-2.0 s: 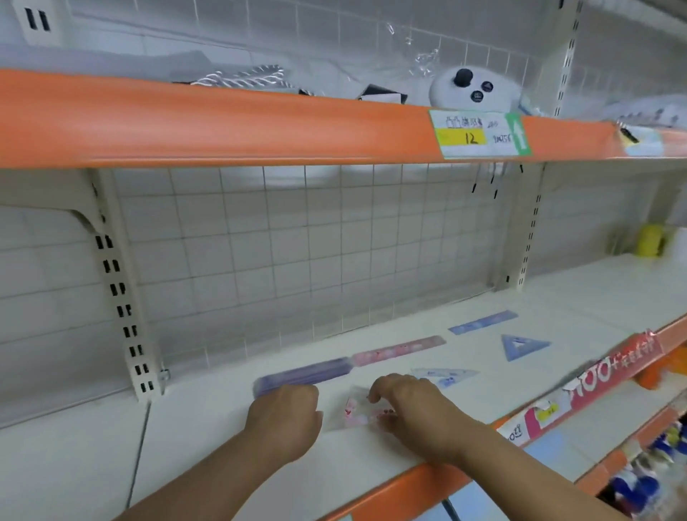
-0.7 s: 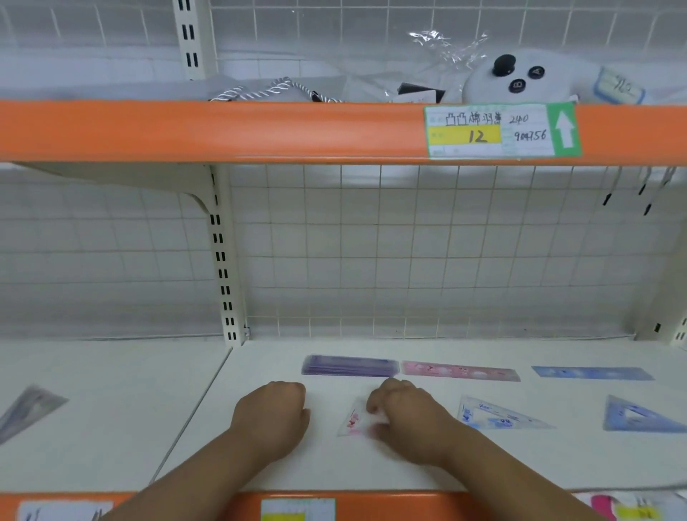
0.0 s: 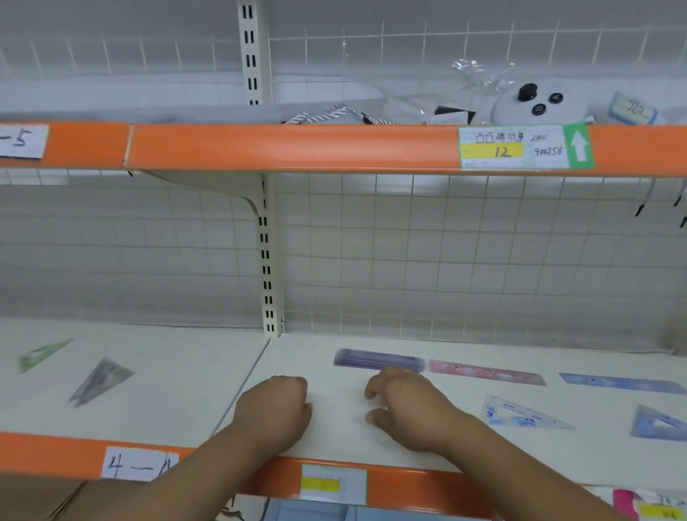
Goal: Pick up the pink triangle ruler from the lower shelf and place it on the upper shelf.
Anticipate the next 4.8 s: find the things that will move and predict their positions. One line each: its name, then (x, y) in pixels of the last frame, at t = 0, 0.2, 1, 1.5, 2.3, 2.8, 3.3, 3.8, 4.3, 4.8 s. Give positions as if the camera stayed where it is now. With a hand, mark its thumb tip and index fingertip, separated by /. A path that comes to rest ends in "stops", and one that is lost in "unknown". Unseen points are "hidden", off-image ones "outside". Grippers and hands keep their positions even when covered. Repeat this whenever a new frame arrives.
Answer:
clear triangle ruler with blue print: hidden outside outside outside outside outside outside outside (91, 393) (289, 468)
left hand: (310, 392)/(300, 399) (262, 385)/(253, 394) outside outside outside outside outside outside (49, 392)/(69, 388) (227, 446)/(239, 431)
right hand: (364, 408)/(362, 384) (313, 399)/(314, 376) outside/(1, 400) outside outside outside outside (2, 378)/(19, 370) (101, 394)/(121, 377) (310, 475)/(319, 438)

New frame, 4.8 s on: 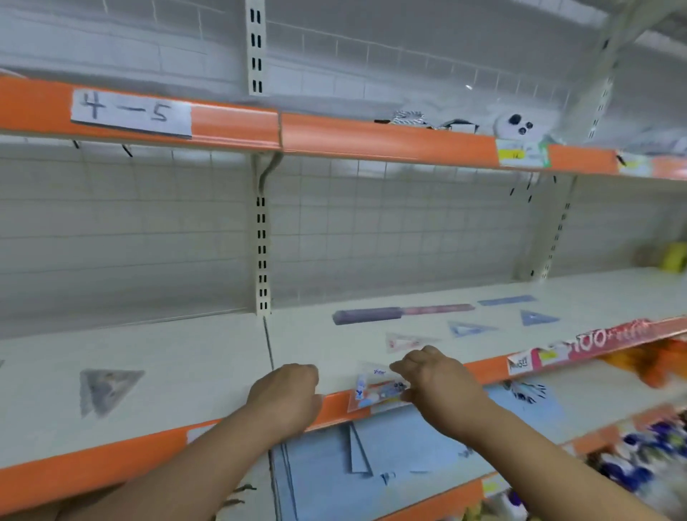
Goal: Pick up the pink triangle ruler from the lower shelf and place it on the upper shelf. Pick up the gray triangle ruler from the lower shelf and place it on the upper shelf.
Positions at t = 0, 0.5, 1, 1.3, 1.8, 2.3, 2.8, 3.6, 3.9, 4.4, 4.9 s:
clear triangle ruler with blue print: (377, 388) (460, 360) (473, 327) (467, 325) stops
left hand: (320, 389)/(313, 381) (415, 351)/(405, 346) (440, 324)/(430, 318) (435, 318)/(424, 316) (431, 321)/(419, 320) (433, 322)/(419, 320) (425, 330)/(412, 329) (142, 438)/(129, 457) (6, 491)/outside outside (10, 369)/(7, 373)
right hand: (399, 384)/(389, 362) (485, 359)/(472, 344) (489, 330)/(478, 316) (481, 323)/(468, 312) (477, 324)/(461, 320) (479, 324)/(476, 329) (464, 323)/(459, 319) (229, 410)/(213, 389) (141, 438)/(130, 414) (87, 385)/(114, 374) (86, 407)/(114, 391)

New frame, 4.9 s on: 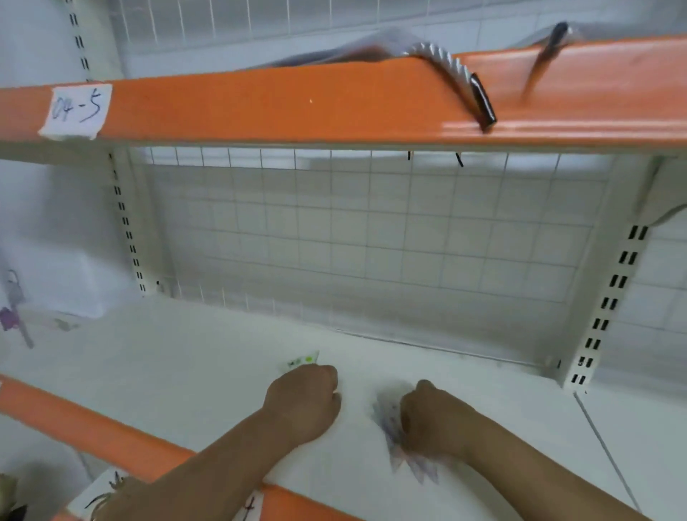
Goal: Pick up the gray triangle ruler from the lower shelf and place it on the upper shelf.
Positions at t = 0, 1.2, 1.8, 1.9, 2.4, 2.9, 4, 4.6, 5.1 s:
translucent gray triangle ruler: (397, 428) (396, 419) (428, 428) (448, 439) outside outside hidden outside outside
left hand: (339, 383)/(332, 380) (372, 423)/(363, 412) (385, 433)/(377, 404) (388, 417)/(378, 420) (583, 513)/(548, 500) outside outside outside outside
right hand: (391, 453)/(413, 443) (407, 425)/(424, 418) (439, 442)/(453, 410) (463, 460)/(479, 426) outside unknown

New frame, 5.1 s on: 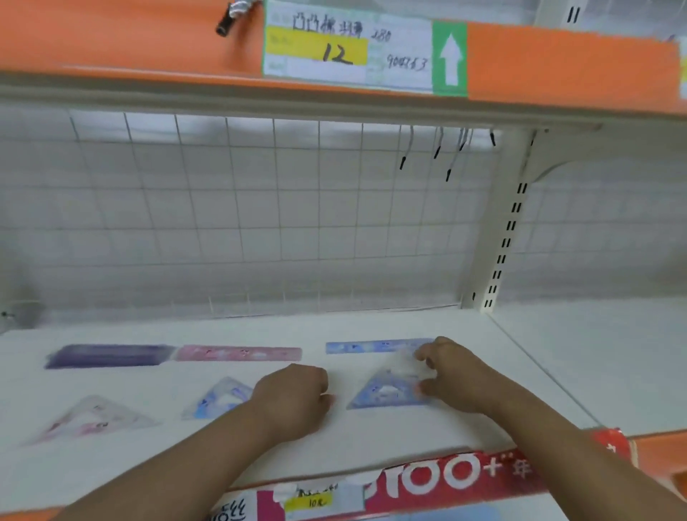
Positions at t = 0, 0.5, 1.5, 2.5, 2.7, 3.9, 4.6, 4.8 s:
translucent gray triangle ruler: (401, 376) (373, 387) (232, 452) (222, 458) stops
left hand: (331, 387)/(322, 385) (317, 384)/(309, 385) (174, 394)/(179, 396) (78, 409)/(85, 410) outside/(10, 434) outside outside outside
right hand: (411, 382)/(411, 347) (379, 401)/(378, 360) (233, 469)/(253, 415) (114, 419)/(138, 384) (37, 446)/(74, 405) outside outside outside

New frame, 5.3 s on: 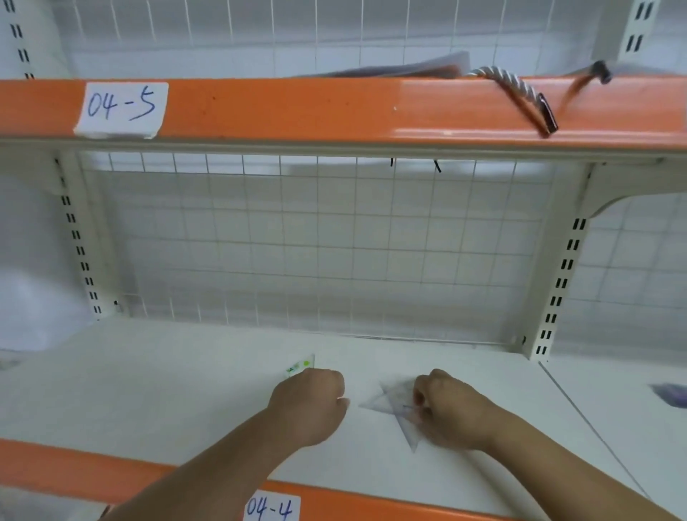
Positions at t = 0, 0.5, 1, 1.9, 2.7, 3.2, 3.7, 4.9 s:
translucent gray triangle ruler: (394, 402) (404, 403) (427, 388) outside outside outside outside outside
left hand: (347, 389)/(339, 386) (353, 383)/(343, 383) (381, 385)/(373, 389) outside/(659, 463) outside outside outside outside
right hand: (403, 408)/(418, 405) (422, 403)/(425, 401) (449, 392)/(447, 380) outside outside outside outside outside

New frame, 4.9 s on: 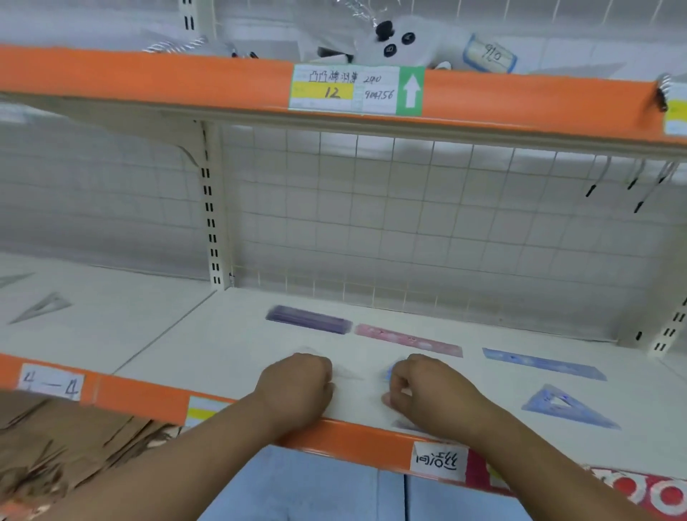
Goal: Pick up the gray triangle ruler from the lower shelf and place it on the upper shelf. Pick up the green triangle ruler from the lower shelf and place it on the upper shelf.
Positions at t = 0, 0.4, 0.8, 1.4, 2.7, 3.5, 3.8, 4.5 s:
translucent gray triangle ruler: (45, 307) (45, 307) (45, 307) (45, 307) (37, 306) (22, 283) (22, 283) (83, 314)
left hand: (333, 374)/(327, 378) (148, 359)/(147, 361) outside outside (10, 286)/(29, 281) (4, 289)/(15, 284) outside/(11, 283) (37, 324)/(64, 306)
right hand: (382, 389)/(399, 397) (192, 375)/(209, 374) outside outside (33, 304)/(49, 292) (5, 285)/(27, 272) (19, 285)/(37, 274) (74, 318)/(98, 294)

